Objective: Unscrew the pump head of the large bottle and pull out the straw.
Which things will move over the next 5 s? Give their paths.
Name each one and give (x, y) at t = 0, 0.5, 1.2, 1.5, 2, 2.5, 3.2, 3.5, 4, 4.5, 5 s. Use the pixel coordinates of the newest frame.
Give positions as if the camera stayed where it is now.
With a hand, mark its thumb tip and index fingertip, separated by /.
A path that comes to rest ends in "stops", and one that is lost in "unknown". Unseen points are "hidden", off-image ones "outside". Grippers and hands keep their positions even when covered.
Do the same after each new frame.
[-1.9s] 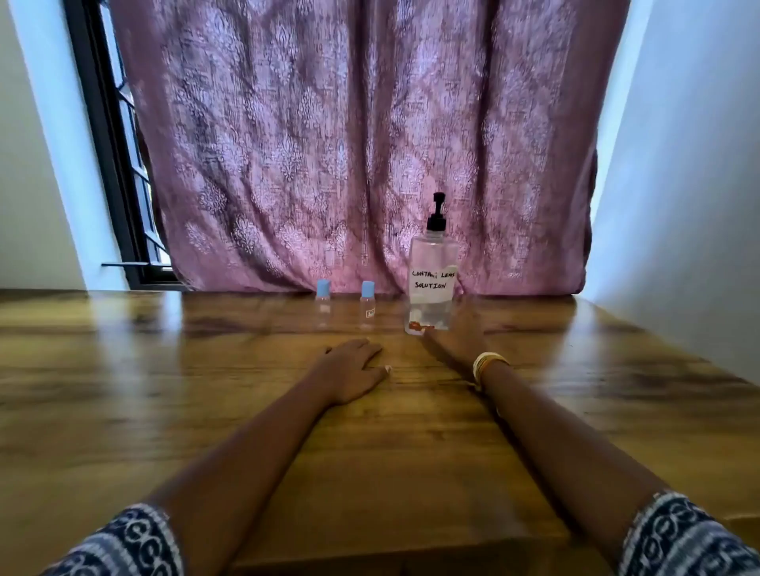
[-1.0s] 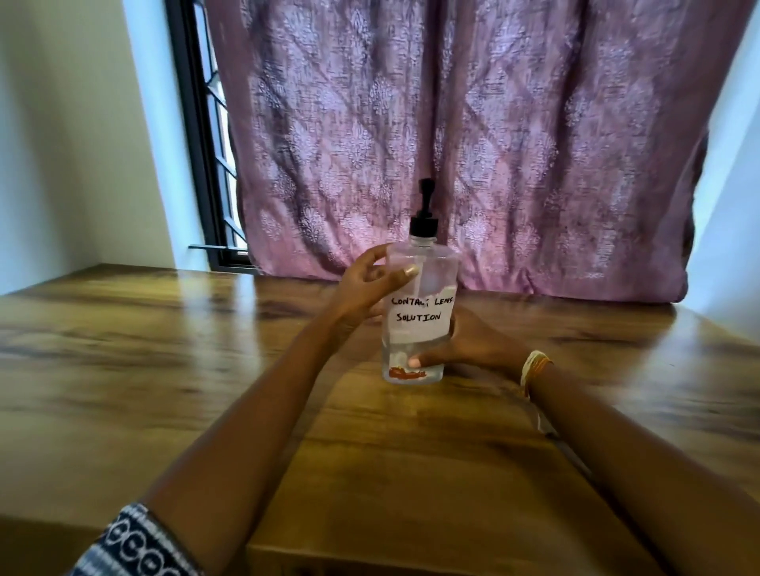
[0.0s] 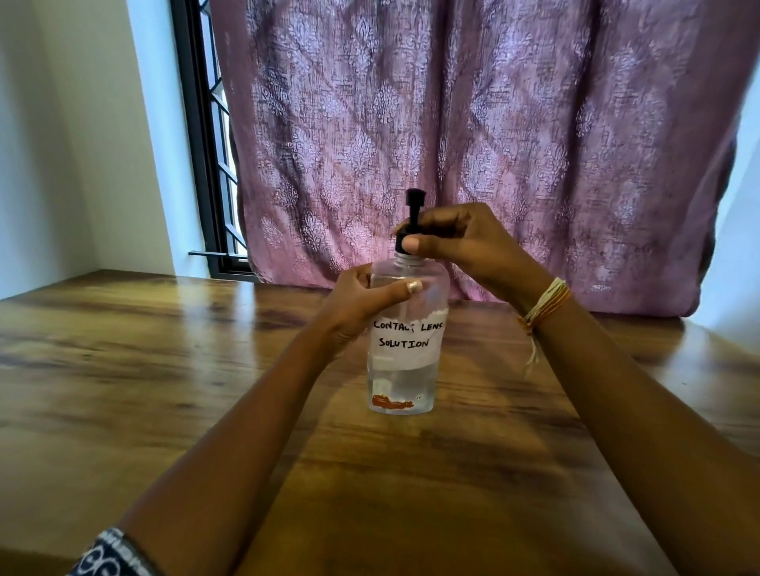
black pump head with straw: (411, 230) (411, 224) (410, 224) (411, 226) (410, 221) (410, 223) (416, 221) (444, 173) (546, 122) (624, 93) (573, 302)
left hand: (420, 292)/(419, 279) (418, 290)/(419, 277) (420, 290)/(421, 276) (420, 291)/(424, 279) (422, 291)/(417, 273) (407, 268)/(411, 259) (406, 268)/(406, 262) (408, 268)/(409, 263) (413, 274)/(404, 259) (403, 294)/(397, 280) (417, 393)/(398, 337)
right hand: (406, 247)/(399, 227) (397, 247)/(397, 228) (396, 251)/(407, 209) (408, 244)/(406, 209) (398, 243)/(403, 213) (401, 244)/(410, 211) (401, 241)/(403, 218) (431, 184)/(429, 171) (554, 92)/(554, 95) (632, 74)/(670, 58) (577, 302)/(607, 311)

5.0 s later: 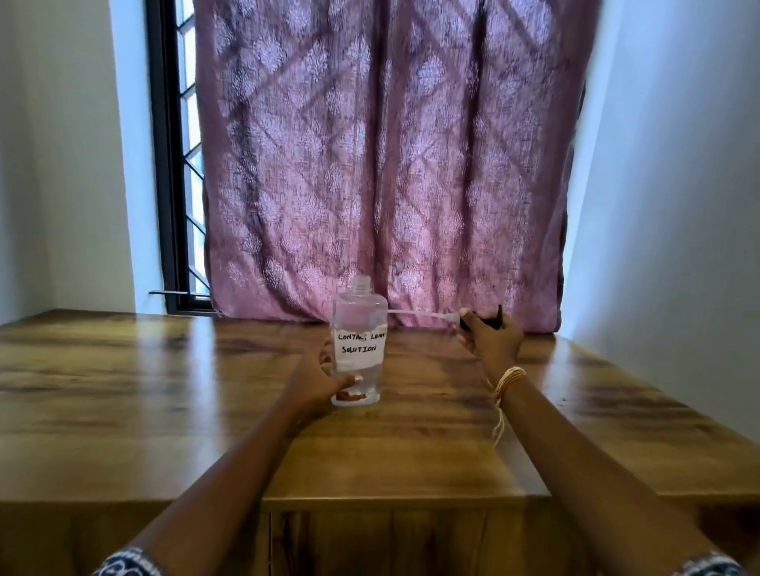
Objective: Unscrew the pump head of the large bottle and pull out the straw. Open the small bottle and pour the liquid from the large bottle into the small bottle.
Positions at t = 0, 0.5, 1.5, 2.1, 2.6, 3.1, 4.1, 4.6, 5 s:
large clear labeled solution bottle: (359, 344) (420, 344) (436, 331) stops
black pump head with straw: (461, 318) (492, 380) hidden (439, 362) stops
small clear bottle: hidden (374, 332) (374, 332) (372, 331) (331, 354) (331, 361) (336, 367) stops
small blue bottle cap: hidden (375, 321) (375, 321) (372, 320) (333, 339) (333, 346) stops
left hand: (362, 384)/(347, 348) (424, 381)/(402, 344) (386, 358)/(377, 343) (307, 361)/(309, 357) (327, 356)/(327, 348) (332, 369)/(334, 360) (339, 377)/(340, 368) stops
right hand: (463, 318)/(479, 322) (495, 393)/(495, 374) (452, 354)/(447, 353) (361, 335)/(380, 329) (325, 368)/(327, 353) (326, 367)/(328, 344) (331, 354)/(327, 336) (330, 355)/(332, 331) (328, 357)/(331, 330)

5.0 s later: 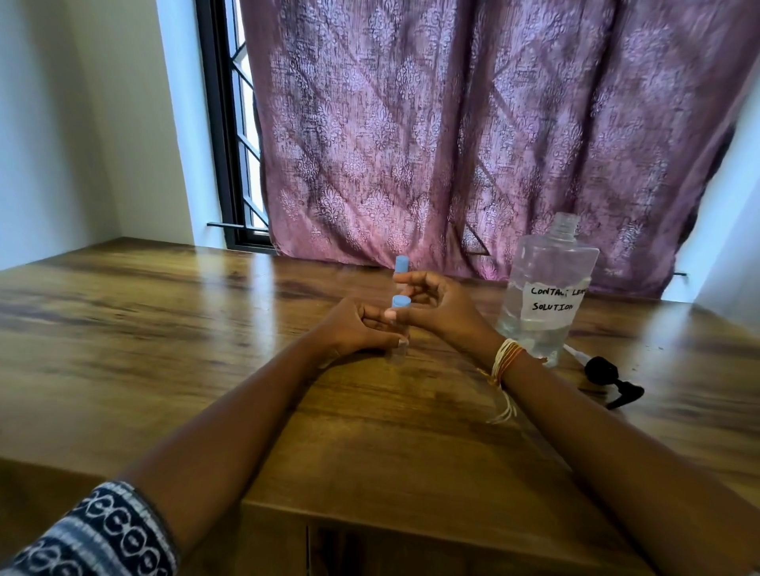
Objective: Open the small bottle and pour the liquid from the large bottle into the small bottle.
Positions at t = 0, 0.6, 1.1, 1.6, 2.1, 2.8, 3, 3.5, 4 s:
large clear labeled solution bottle: (547, 293) (547, 293) (547, 293) (547, 293) (547, 293) (532, 299) (513, 293) (474, 293) (488, 306)
small clear bottle: (399, 330) (399, 329) (400, 327) (401, 329) (402, 325) (404, 325) (404, 326) (413, 340) (418, 348)
small blue bottle cap: (401, 303) (400, 304) (411, 285) (428, 329) stops
left hand: (401, 344)/(404, 331) (401, 344)/(404, 331) (401, 346)/(398, 333) (402, 346)/(398, 331) (404, 345)/(409, 328) (408, 339)/(409, 325) (410, 329)/(411, 323) (415, 328)/(424, 320) (420, 331)/(432, 325)
right hand: (392, 316)/(396, 282) (398, 316)/(395, 281) (404, 294)/(414, 282) (422, 335)/(424, 305) (468, 291)/(465, 294) (510, 271)/(522, 251) (486, 270)/(513, 240) (447, 319)/(454, 266) (447, 325)/(445, 285)

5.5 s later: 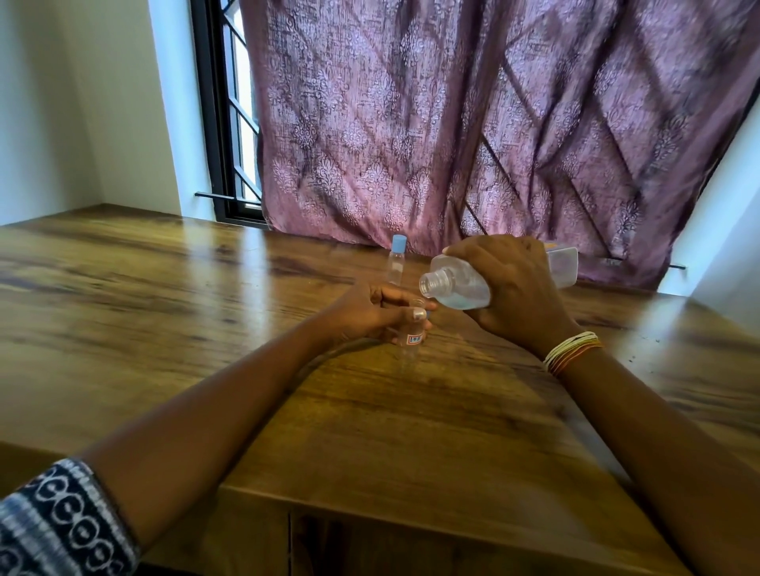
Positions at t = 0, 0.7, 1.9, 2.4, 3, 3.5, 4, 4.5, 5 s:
right hand: (453, 294)/(450, 254) (452, 291)/(451, 255) (454, 290)/(452, 255) (453, 291)/(451, 254) (454, 291)/(452, 252) (453, 291)/(452, 252) (454, 291)/(451, 252) (448, 299)/(449, 256) (477, 263)/(515, 213)

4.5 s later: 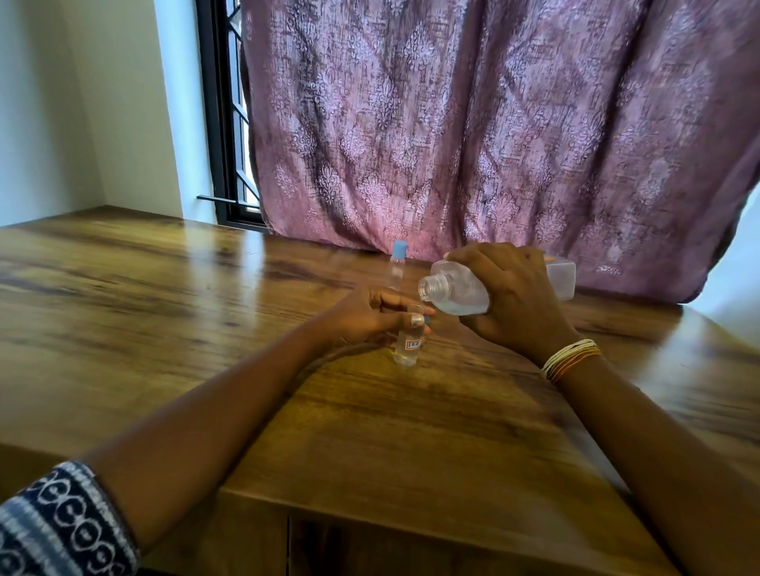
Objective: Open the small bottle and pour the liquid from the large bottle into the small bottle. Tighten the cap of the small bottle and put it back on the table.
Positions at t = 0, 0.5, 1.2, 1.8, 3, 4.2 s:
large clear labeled solution bottle: (496, 285) (510, 283) (525, 285) (519, 274) stops
small blue bottle cap: (426, 320) (426, 320) (426, 320) (426, 320) (416, 296) (413, 300)
right hand: (448, 305)/(449, 262) (478, 270)/(515, 220) (515, 317)/(519, 277) (486, 342)/(493, 337) (406, 303)/(405, 282) (412, 304)/(413, 266)

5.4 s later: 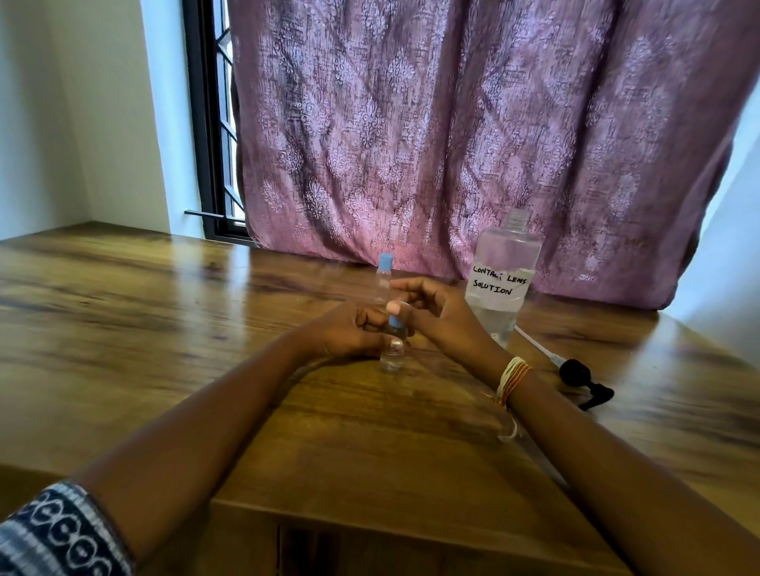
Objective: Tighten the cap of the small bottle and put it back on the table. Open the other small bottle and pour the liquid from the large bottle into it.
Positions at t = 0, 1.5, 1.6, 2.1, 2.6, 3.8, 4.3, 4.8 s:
small clear bottle: (393, 346) (391, 328) (396, 319) (403, 303) (406, 288) stops
small blue bottle cap: (395, 318) (397, 302) (401, 295) (410, 277) stops
small clear bottle with blue cap: (384, 274) (384, 274) (384, 274) (384, 274) (383, 269) (399, 323) stops
left hand: (394, 347)/(406, 336) (381, 339)/(380, 323) (378, 334)/(378, 322) (360, 321)/(363, 319) (320, 302)/(332, 300) (400, 340)/(402, 337) (402, 346)/(410, 335) (400, 343)/(402, 333)
right hand: (396, 310)/(392, 286) (384, 348)/(386, 327) (391, 334)/(394, 319) (389, 326)/(400, 313) (351, 297)/(378, 283) (383, 312)/(398, 309) (397, 323)/(388, 306) (394, 313)/(392, 290)

